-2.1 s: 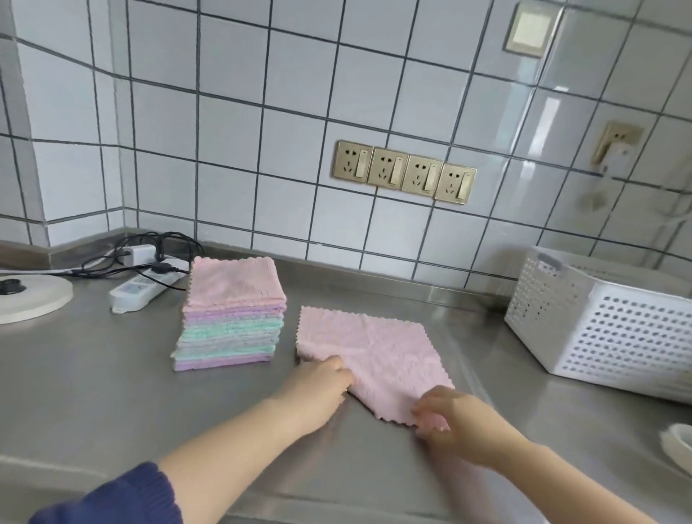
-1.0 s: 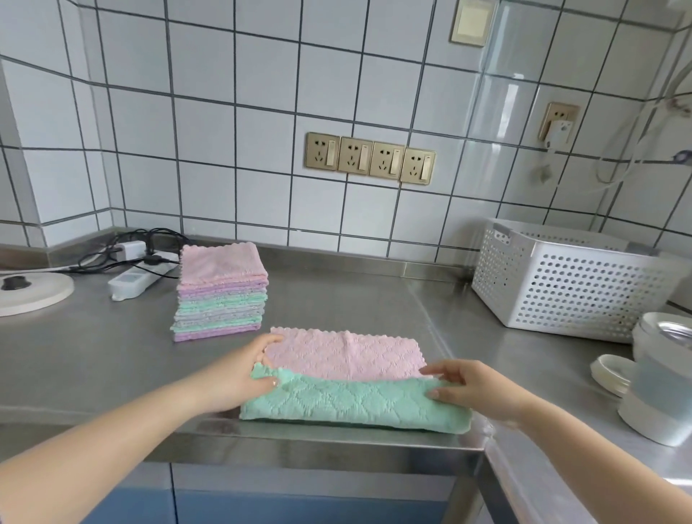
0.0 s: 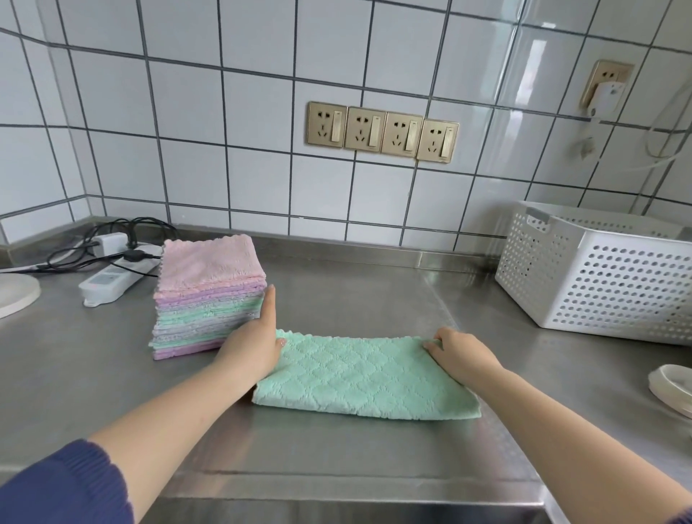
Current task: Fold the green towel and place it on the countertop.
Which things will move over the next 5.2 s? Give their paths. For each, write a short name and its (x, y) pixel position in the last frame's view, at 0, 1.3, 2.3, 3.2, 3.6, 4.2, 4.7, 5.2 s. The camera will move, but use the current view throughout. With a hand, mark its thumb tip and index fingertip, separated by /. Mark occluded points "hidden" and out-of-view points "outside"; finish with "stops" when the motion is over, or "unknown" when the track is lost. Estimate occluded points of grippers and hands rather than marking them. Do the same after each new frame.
green and pink towel: (362, 376) (361, 375) (362, 383) (360, 442) (336, 416) (328, 397) (327, 394) (325, 390)
left hand: (280, 333)/(263, 280) (337, 385)/(335, 350) (429, 470)/(421, 428) (352, 469)/(342, 440) (285, 397)/(279, 397) (269, 361)/(266, 366) (266, 362)/(263, 366) (256, 361)/(271, 341)
right hand: (425, 339)/(440, 351) (386, 384)/(402, 351) (479, 424)/(477, 427) (437, 453)/(447, 450) (372, 369)/(389, 385) (345, 350)/(341, 343) (345, 345)/(344, 341) (337, 344)/(342, 328)

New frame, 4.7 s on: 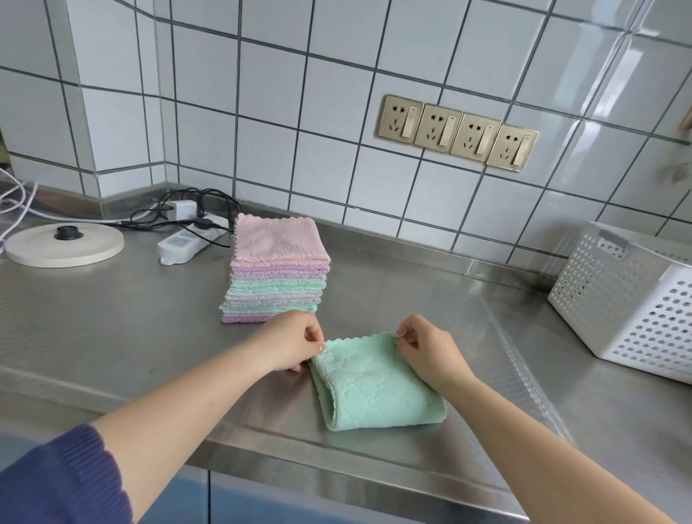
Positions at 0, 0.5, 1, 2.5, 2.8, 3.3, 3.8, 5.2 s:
green and pink towel: (376, 384) (374, 380) (379, 384) (374, 396) (371, 355) (322, 209) (282, 230) (251, 228)
stack of folded pastel towels: (277, 268) (277, 268) (277, 268) (277, 268) (277, 268) (277, 268) (277, 268) (239, 299)
left hand: (323, 342)/(320, 345) (315, 340)/(329, 323) (331, 395)/(378, 371) (340, 367)/(337, 352) (327, 350)/(330, 316) (285, 205)/(295, 189) (251, 229)/(258, 216) (208, 215)/(221, 254)
right hand: (398, 339)/(398, 335) (390, 337)/(395, 323) (411, 380)/(413, 369) (411, 410)/(422, 372) (415, 354)/(409, 329) (360, 226)/(350, 204) (321, 240)/(306, 227) (291, 195)/(264, 250)

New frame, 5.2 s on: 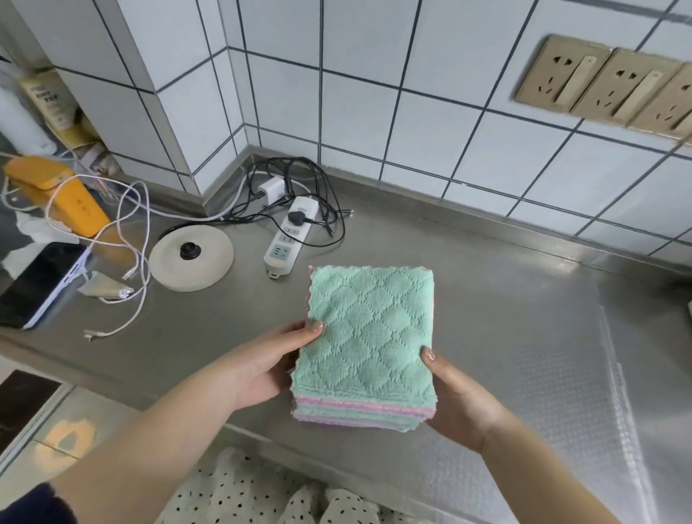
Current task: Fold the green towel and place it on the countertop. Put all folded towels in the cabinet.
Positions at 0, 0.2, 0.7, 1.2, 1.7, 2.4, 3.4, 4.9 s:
green and pink towel: (368, 333) (329, 332) (230, 391) outside hidden hidden hidden hidden
stack of folded pastel towels: (362, 412) (315, 413) (174, 471) outside hidden hidden hidden hidden
left hand: (328, 329)/(335, 331) (283, 323)/(302, 323) (151, 343)/(238, 356) outside unknown
right hand: (420, 355)/(378, 339) (362, 361)/(343, 338) (185, 488)/(257, 411) unknown

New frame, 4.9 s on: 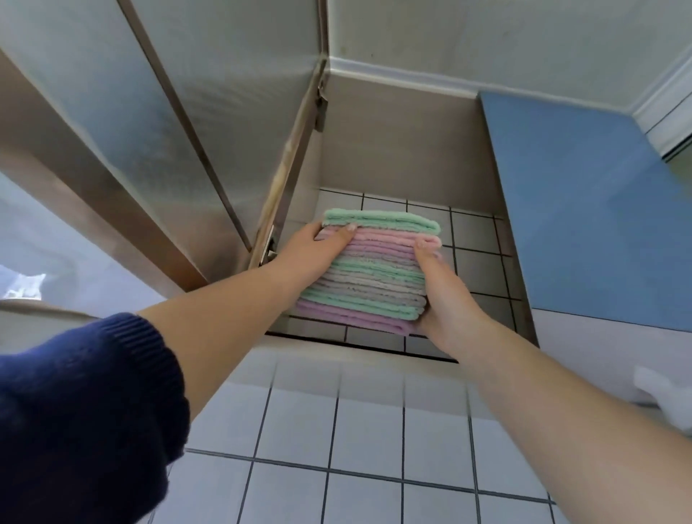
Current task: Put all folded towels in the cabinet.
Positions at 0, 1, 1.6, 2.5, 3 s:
green and pink towel: (381, 220) (332, 270) (322, 270) (314, 271) (313, 272)
stack of folded pastel towels: (368, 279) (330, 309) (321, 302) (314, 303) (315, 304)
left hand: (362, 216)/(344, 222) (320, 280)/(301, 287) (348, 324)/(321, 328) (353, 343)/(298, 355) (350, 344)/(293, 359)
right hand: (415, 237)/(398, 244) (339, 318)/(337, 315) (335, 321)/(342, 305) (338, 286)/(349, 267) (341, 297)/(347, 278)

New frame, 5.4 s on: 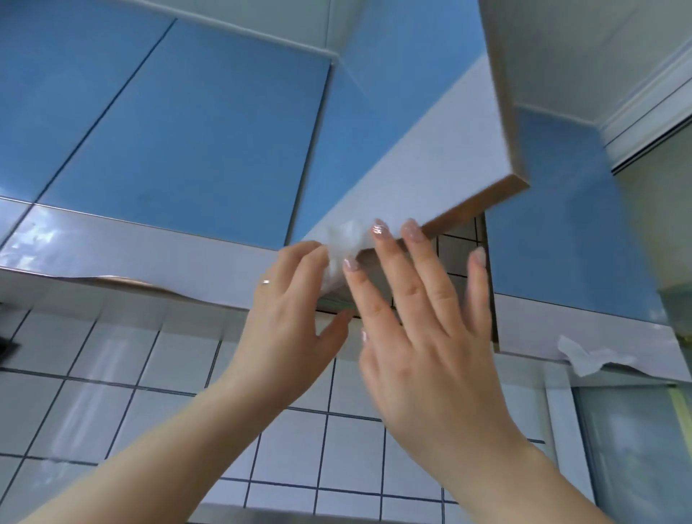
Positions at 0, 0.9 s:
blue cabinet door: (405, 135) (396, 205)
left hand: (349, 306)/(337, 252) (394, 366)/(413, 329)
right hand: (382, 320)/(364, 250) (432, 409)/(438, 348)

